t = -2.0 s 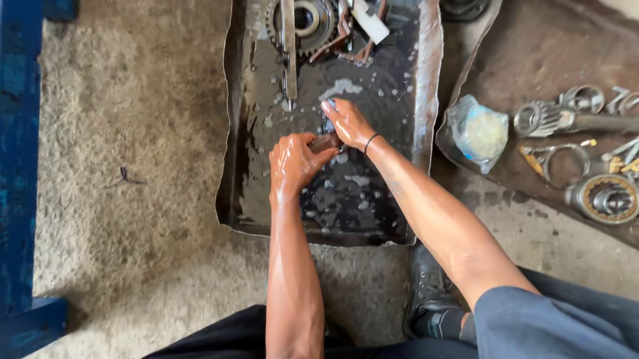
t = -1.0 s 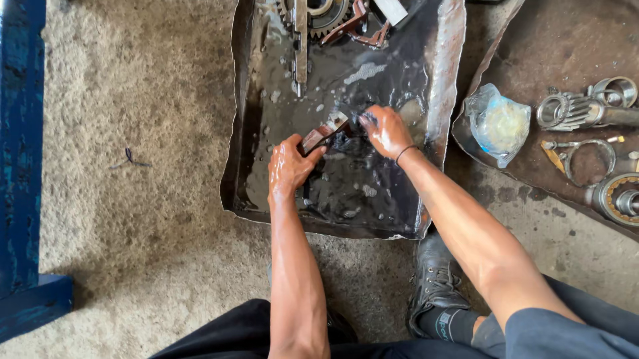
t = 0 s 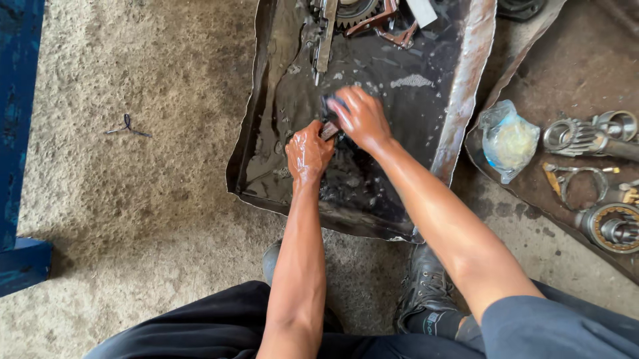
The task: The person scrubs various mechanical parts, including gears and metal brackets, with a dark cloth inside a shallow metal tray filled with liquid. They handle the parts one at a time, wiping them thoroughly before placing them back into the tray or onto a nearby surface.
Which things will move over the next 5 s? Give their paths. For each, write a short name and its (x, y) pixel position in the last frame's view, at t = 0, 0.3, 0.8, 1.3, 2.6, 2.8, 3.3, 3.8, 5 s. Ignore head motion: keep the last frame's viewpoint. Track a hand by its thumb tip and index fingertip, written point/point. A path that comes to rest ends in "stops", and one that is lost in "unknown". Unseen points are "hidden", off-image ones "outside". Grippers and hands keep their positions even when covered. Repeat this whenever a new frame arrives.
reddish-brown metal shift fork: (326, 133) (332, 129) (333, 128) (332, 130) (339, 134) (342, 132) (347, 132) (344, 132) (338, 129)
dark wet cloth: (332, 106) (357, 110) (400, 104) (386, 119) (360, 94) (394, 84) (404, 96) (375, 102) (408, 109)
left hand: (331, 135)/(321, 133) (333, 133)/(325, 128) (334, 134)/(325, 128) (333, 133)/(324, 128) (341, 139)/(329, 134) (344, 139)/(332, 135) (349, 137)/(337, 136) (347, 137)/(335, 133) (339, 134)/(328, 132)
right hand: (333, 106)/(341, 101) (375, 118)/(367, 103) (389, 124)/(390, 111) (387, 117)/(386, 107) (370, 87)/(367, 90) (400, 87)/(408, 73) (405, 101)/(422, 74) (382, 94)/(376, 88) (405, 115)/(412, 96)

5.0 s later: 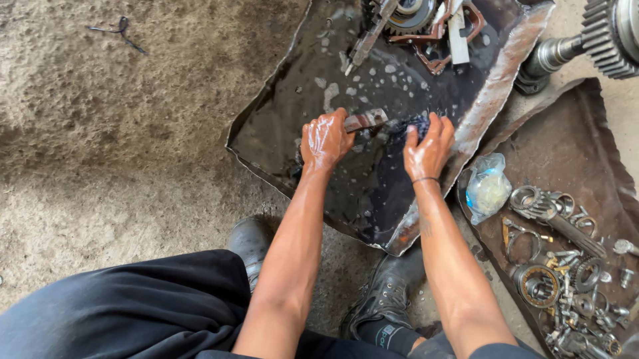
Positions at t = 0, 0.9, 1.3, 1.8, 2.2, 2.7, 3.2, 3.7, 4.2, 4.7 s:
dark wet cloth: (417, 127) (377, 126) (373, 129) (382, 119) (407, 118) (375, 122) stops
right hand: (413, 131)/(425, 117) (375, 130)/(385, 125) (378, 127)/(385, 125) (382, 119)/(390, 115) (407, 122)/(424, 102) (380, 117)/(381, 118) (387, 111)/(390, 110) stops

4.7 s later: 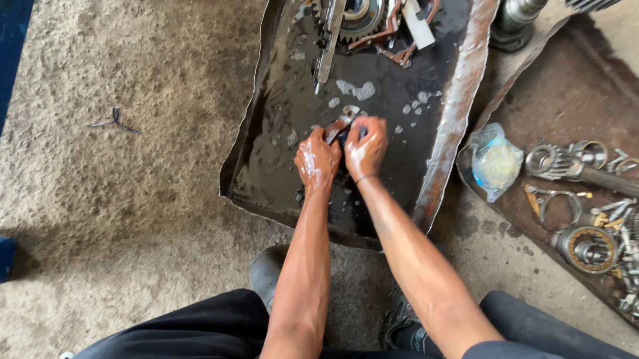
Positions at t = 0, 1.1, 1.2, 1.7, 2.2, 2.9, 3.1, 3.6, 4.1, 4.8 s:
reddish-brown metal shift fork: (333, 133) (336, 133) (336, 135) (337, 137) (351, 148) (363, 167) stops
dark wet cloth: (352, 133) (357, 136) (360, 138) (389, 129) (389, 152) (394, 147) (381, 149) stops
left hand: (333, 139)/(326, 137) (334, 142)/(327, 139) (335, 141)/(327, 139) (341, 142)/(330, 143) (356, 159)/(348, 145) (362, 178)/(358, 172) stops
right hand: (361, 119)/(361, 119) (369, 111)/(371, 111) (375, 109)/(377, 109) (382, 151)/(384, 136) (395, 133)/(390, 126) (384, 150)/(387, 143) (383, 150)/(383, 144) (390, 154)/(384, 151) (386, 155)/(379, 151) (387, 159)/(379, 157)

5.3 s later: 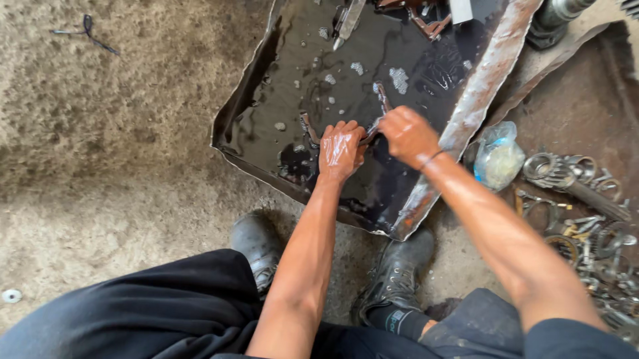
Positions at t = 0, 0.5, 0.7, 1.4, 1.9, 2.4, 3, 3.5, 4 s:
dark wet cloth: (382, 124) (399, 121) (389, 124) (408, 110) (395, 126) (392, 123) stops
right hand: (393, 129)/(386, 125) (401, 125)/(394, 120) (395, 127)/(388, 123) (416, 115)/(411, 97) (401, 127)/(393, 121) (394, 126)/(394, 121) (395, 126)/(390, 122) stops

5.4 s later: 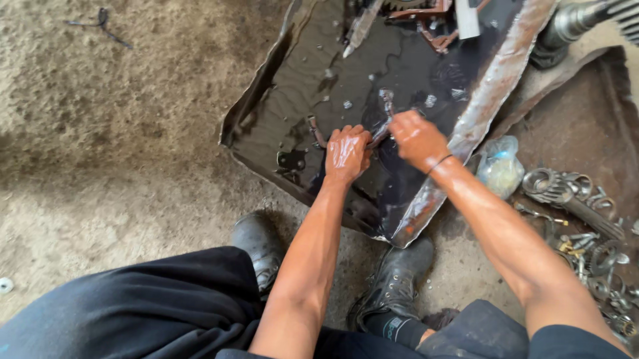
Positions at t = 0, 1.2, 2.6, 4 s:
reddish-brown metal shift fork: (373, 141) (370, 142) (383, 123) (368, 129)
dark wet cloth: (394, 125) (395, 129) (401, 120) (375, 102)
left hand: (367, 152)/(368, 143) (366, 152)/(366, 144) (384, 133)/(375, 128) (377, 122)/(379, 119)
right hand: (401, 136)/(392, 125) (396, 131)/(391, 127) (400, 133)/(405, 114) (361, 77)/(361, 94)

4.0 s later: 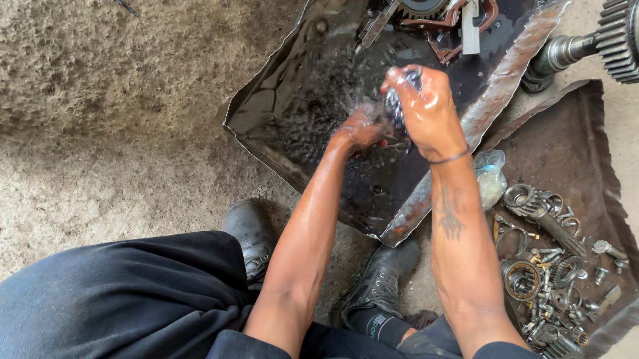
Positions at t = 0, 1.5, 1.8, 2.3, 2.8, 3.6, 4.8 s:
reddish-brown metal shift fork: (377, 130) (368, 87) (375, 84) (392, 85) (374, 87) (371, 94) hidden
dark wet cloth: (400, 98) (394, 111) (407, 106) (354, 96) (397, 89) (389, 128) (394, 91)
left hand: (388, 123)/(389, 121) (369, 91)/(367, 98) (371, 89)/(370, 97) (372, 92)/(375, 95) (372, 98)/(371, 101) (369, 98)/(365, 107) (376, 101)/(383, 99)
right hand: (391, 73)/(387, 89) (390, 121)/(402, 95) (429, 84)/(402, 90) (347, 92)/(346, 78) (390, 87)/(388, 101) (386, 133)/(398, 107) (379, 91)/(392, 94)

